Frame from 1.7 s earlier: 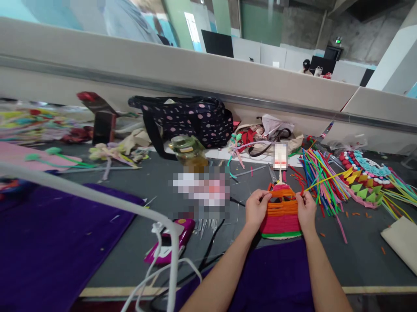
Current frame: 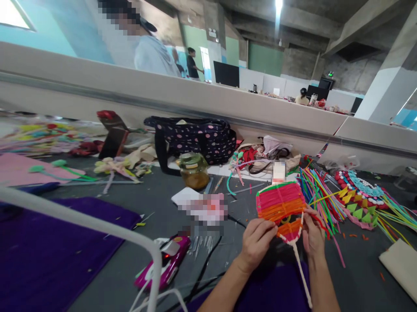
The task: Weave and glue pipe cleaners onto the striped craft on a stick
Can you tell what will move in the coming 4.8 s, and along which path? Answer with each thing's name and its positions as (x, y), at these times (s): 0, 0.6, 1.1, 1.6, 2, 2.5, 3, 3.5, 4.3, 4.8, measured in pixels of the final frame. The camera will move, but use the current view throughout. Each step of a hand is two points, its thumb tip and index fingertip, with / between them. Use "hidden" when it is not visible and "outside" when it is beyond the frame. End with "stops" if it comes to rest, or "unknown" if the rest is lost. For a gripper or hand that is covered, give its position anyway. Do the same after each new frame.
striped pipe-cleaner craft on a stick: (283, 211) (280, 205) (277, 209) (283, 209) (277, 206) (276, 205) (272, 202) (277, 206) (279, 211) (277, 214)
red pipe cleaner: (316, 218) (314, 221) (313, 222) (316, 212) (319, 223) (316, 219) (314, 215) (308, 252) (307, 262) (306, 262)
left hand: (272, 231)/(281, 232) (260, 208)/(272, 207) (273, 219)/(271, 209) (278, 225)/(277, 212) (273, 219)/(271, 205) (272, 218)/(269, 207) (268, 217)/(266, 209) (264, 212)/(268, 209) (262, 210)/(265, 214) (259, 210)/(265, 208)
right hand: (305, 214)/(306, 212) (301, 214)/(300, 211) (301, 213)/(307, 203) (310, 208)/(308, 210) (313, 210)/(318, 205) (299, 214)/(300, 213) (329, 213)/(327, 218) (302, 211)/(300, 214) (297, 213)/(297, 223) (295, 213)/(294, 223)

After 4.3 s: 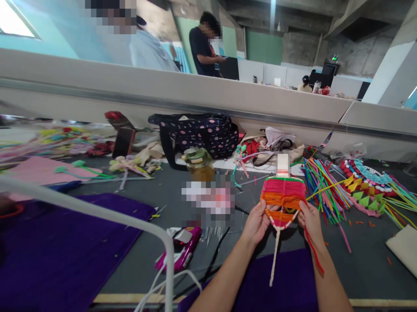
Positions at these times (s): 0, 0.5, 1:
right hand: (300, 201)/(301, 211) (298, 202)/(299, 210) (301, 203)/(303, 194)

